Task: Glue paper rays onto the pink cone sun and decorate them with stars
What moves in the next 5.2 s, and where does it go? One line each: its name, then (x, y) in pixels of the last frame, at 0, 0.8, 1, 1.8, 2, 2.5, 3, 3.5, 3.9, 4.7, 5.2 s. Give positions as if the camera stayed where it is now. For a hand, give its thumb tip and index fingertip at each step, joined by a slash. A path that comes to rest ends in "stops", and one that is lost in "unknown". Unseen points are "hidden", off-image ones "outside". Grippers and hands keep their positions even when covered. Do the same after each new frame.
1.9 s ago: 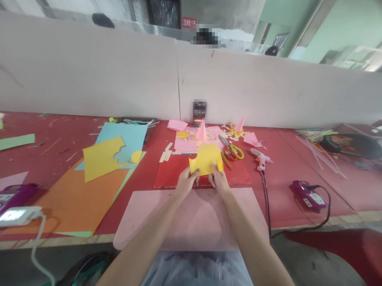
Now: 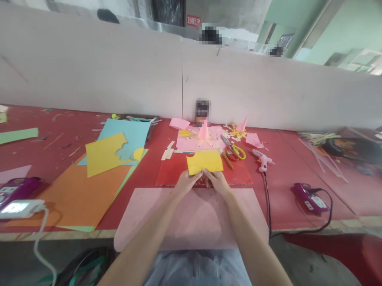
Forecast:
yellow paper sheet with curved cutouts: (205, 162) (204, 159) (205, 157) (206, 159) (206, 157) (196, 157) (201, 160) (189, 155) (207, 158) (209, 168) (192, 154)
left hand: (202, 173)/(201, 175) (201, 169)/(202, 183) (202, 170)/(201, 182) (204, 172)/(201, 182) (204, 173)/(203, 181) (196, 168)/(198, 174) (198, 172)/(200, 178) (189, 163)/(198, 176) (201, 170)/(203, 173) (198, 167)/(201, 168) (198, 168)/(198, 165)
right hand: (204, 169)/(207, 184) (216, 162)/(209, 178) (216, 163)/(209, 178) (210, 165)/(206, 181) (212, 164)/(207, 180) (221, 163)/(219, 164) (227, 163)/(226, 164) (214, 158)/(210, 156) (211, 164)/(207, 173) unknown

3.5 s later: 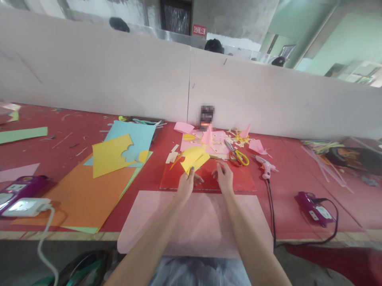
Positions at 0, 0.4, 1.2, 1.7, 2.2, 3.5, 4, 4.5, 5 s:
yellow paper sheet with curved cutouts: (195, 159) (212, 163) (214, 173) (198, 158) (204, 166) (211, 168) (206, 168) (207, 167) (208, 165)
left hand: (194, 167)/(202, 180) (206, 174)/(208, 177) (203, 171)/(205, 172) (203, 172)/(203, 169) (203, 175)/(204, 172) (216, 190)/(215, 185) (211, 179)/(211, 186) (208, 178)/(209, 188) (204, 171)/(207, 182)
right hand: (219, 163)/(215, 161) (217, 169)/(212, 178) unknown

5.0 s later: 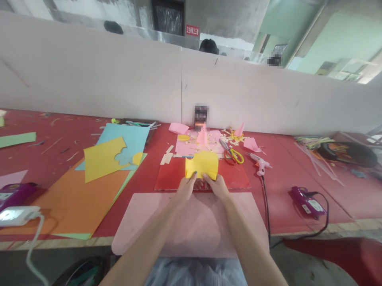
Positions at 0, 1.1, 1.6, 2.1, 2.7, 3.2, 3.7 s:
yellow paper sheet with curved cutouts: (202, 165) (202, 167) (206, 167) (206, 158) (203, 160) (196, 164) (199, 165)
left hand: (198, 171)/(202, 182) (200, 174)/(200, 181) (201, 174)/(201, 185) (199, 172)/(199, 183) (200, 173)/(199, 173) (198, 174)/(198, 176) (198, 176)/(199, 179)
right hand: (203, 174)/(205, 184) (207, 172)/(206, 181) (204, 175)/(204, 182) (212, 169)/(210, 187) (213, 164)/(210, 176) unknown

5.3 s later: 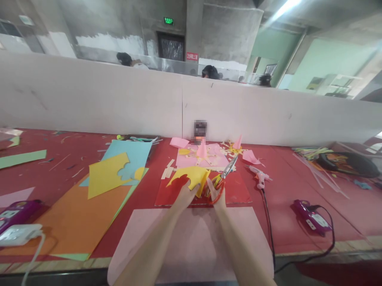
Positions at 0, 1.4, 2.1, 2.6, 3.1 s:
yellow paper sheet with curved cutouts: (194, 178) (203, 183) (203, 176) (192, 152) (184, 137)
scissors with red and yellow handles: (221, 179) (227, 181) (230, 178) (214, 178) (213, 184)
left hand: (201, 185)/(197, 182) (206, 197)/(203, 189) (204, 186)/(200, 195) (196, 161)/(197, 165) (192, 147)/(198, 153)
right hand: (209, 178)/(212, 184) (216, 179)/(217, 177) (225, 176)/(219, 179) (208, 182)/(204, 183) (201, 186)/(199, 189)

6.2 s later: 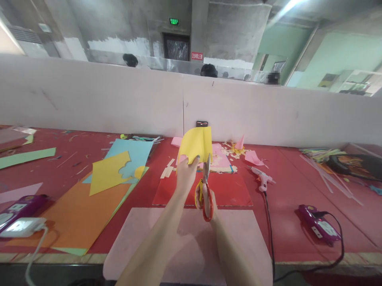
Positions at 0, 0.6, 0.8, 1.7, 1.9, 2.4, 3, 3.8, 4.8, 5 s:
yellow paper sheet with curved cutouts: (197, 145) (200, 144) (200, 144) (201, 144) (201, 145) (199, 145) (198, 147) (191, 144) (201, 153) (199, 153)
left hand: (199, 157)/(198, 164) (202, 157)/(199, 166) (202, 158)/(201, 166) (202, 158)/(199, 168) (200, 158)/(198, 168) (200, 158)/(198, 167) (197, 157)/(196, 159) (192, 158)/(183, 166) (200, 166)/(190, 174) (200, 169)/(189, 176)
right hand: (203, 185)/(197, 193) (202, 184)/(199, 192) (202, 184)/(200, 193) (201, 185)/(202, 194) (201, 185)/(203, 195) (201, 185)/(204, 196) (199, 186)/(206, 197) (199, 187)/(199, 195) (205, 183)/(200, 192) (205, 184)/(199, 191)

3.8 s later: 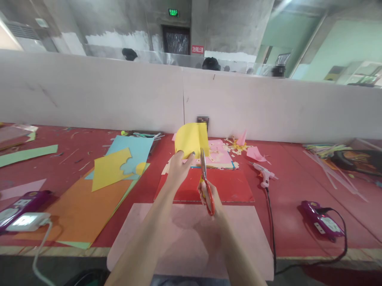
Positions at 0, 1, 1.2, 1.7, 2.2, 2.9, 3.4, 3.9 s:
yellow paper sheet with curved cutouts: (192, 140) (202, 149) stops
left hand: (193, 154)/(184, 163) (201, 163)/(191, 170) (201, 165)/(189, 172) (199, 166)/(188, 173) (200, 167)/(188, 174) (203, 168)/(190, 174) stops

